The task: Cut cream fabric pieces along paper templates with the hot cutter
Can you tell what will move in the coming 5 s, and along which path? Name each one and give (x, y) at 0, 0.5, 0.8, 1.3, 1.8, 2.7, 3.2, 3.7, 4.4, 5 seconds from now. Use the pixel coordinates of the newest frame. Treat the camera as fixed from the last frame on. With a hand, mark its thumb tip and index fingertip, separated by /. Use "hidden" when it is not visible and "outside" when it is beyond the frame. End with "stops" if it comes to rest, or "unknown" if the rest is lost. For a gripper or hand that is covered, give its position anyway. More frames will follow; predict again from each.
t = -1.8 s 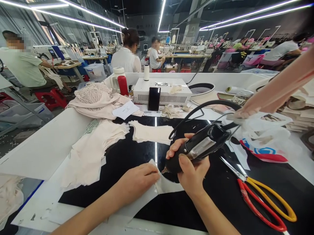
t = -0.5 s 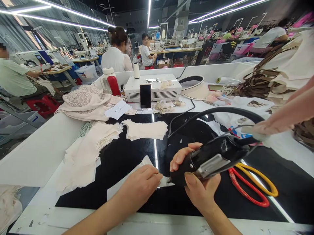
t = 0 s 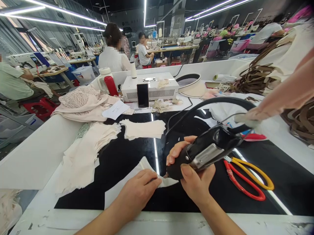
black handheld hot cutter: (205, 151) (211, 163) (208, 162) (201, 155) (191, 151) (186, 149) (225, 141) stops
cream fabric piece: (133, 178) (132, 177) (132, 178) (131, 178) (132, 179) (131, 180) (134, 172) (138, 163) (142, 129) (138, 131)
left hand: (156, 184)/(163, 183) (154, 185)/(164, 182) (154, 187)/(164, 185) (154, 187)/(164, 186) (153, 187)/(166, 185) (153, 190)/(163, 189) unknown
right hand: (178, 161)/(186, 143) (186, 173)/(191, 150) (183, 170)/(189, 148) (177, 162)/(183, 146) (168, 158)/(176, 144) (163, 157)/(172, 140) unknown

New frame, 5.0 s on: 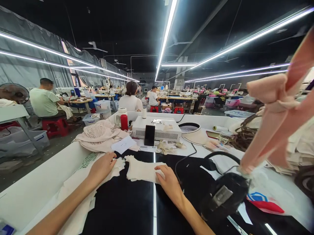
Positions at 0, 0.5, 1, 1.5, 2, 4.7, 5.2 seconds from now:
cream fabric piece: hidden (87, 191) (84, 193) (121, 220) (126, 226) outside outside
left hand: (115, 159)/(117, 159) (98, 168)/(94, 168) (94, 163)/(93, 168) (125, 202)/(121, 204) (135, 199)/(133, 205) (140, 232)/outside (135, 217)/(121, 231)
right hand: (159, 173)/(154, 170) (153, 194)/(151, 193) (142, 204)/(140, 204) (131, 208)/(124, 208) (130, 209)/(126, 209) unknown

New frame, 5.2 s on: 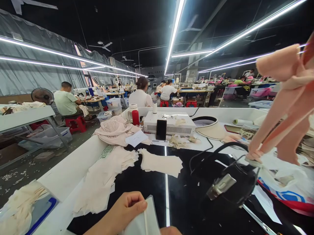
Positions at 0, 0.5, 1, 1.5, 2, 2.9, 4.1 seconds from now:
black handheld hot cutter: (230, 185) (230, 185) (230, 185) (230, 185) (230, 185) (220, 188) (216, 195)
cream fabric piece: (145, 221) (140, 203) (148, 199) (148, 197) (150, 197) (150, 202) (151, 206)
left hand: (151, 201)/(139, 212) (144, 183)/(141, 193) outside/(162, 219) outside/(163, 219) (158, 231)/(165, 219) (158, 228)/(165, 217) outside/(165, 230)

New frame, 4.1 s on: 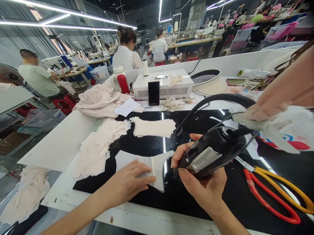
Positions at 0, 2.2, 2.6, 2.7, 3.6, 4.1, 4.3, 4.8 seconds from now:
black handheld hot cutter: (209, 154) (255, 145) (255, 145) (223, 145) (212, 145) (224, 163) (222, 165) (213, 167)
left hand: (147, 184)/(157, 179) (151, 167)/(153, 167) (161, 191)/(158, 194) (160, 188)/(159, 193) (157, 182)/(160, 188) (159, 182)/(162, 187) stops
right hand: (179, 163)/(190, 143) (184, 202)/(180, 199) (212, 164)/(262, 130) (204, 162)/(238, 129) (180, 153)/(195, 141) (181, 169)/(197, 142) (178, 174)/(192, 146) (172, 177)/(185, 149)

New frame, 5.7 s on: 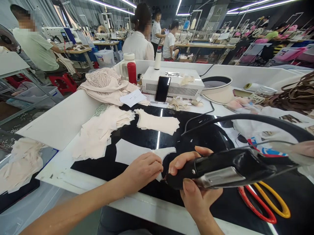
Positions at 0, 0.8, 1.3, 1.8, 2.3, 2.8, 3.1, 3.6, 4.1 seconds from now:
black handheld hot cutter: (223, 170) (224, 172) (227, 172) (234, 167) (220, 165) (221, 164) (220, 165) (216, 165) (217, 166)
left hand: (161, 172)/(162, 173) (157, 182)/(161, 177) (156, 182)/(160, 176) (155, 180)/(160, 176) stops
right hand: (179, 174)/(197, 150) (181, 175)/(197, 151) (183, 175)/(197, 151) (189, 170)/(203, 149) (181, 168)/(196, 148) (183, 169)/(197, 147) (180, 169)/(196, 148) (178, 166)/(195, 148) (176, 167)/(193, 149)

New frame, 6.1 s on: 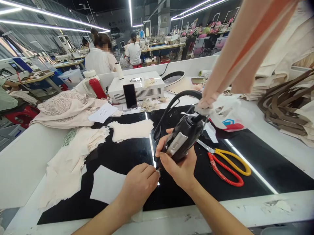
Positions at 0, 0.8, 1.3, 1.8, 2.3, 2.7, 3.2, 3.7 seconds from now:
black handheld hot cutter: (182, 139) (183, 139) (189, 141) (188, 141) (193, 146) (192, 149) (193, 155) (195, 156)
left hand: (156, 173)/(157, 180) (156, 173)/(158, 177) (157, 174)/(157, 179) (158, 174)/(158, 180) (159, 176)/(159, 179) (154, 177)/(155, 179) (149, 179)/(152, 179) (151, 181)/(155, 181)
right hand: (156, 152)/(169, 143) (157, 151)/(171, 144) (161, 151)/(174, 142) (161, 151)/(174, 141) (163, 156)/(177, 147) (162, 158)/(175, 142) (164, 161)/(176, 145) (166, 159)/(175, 146)

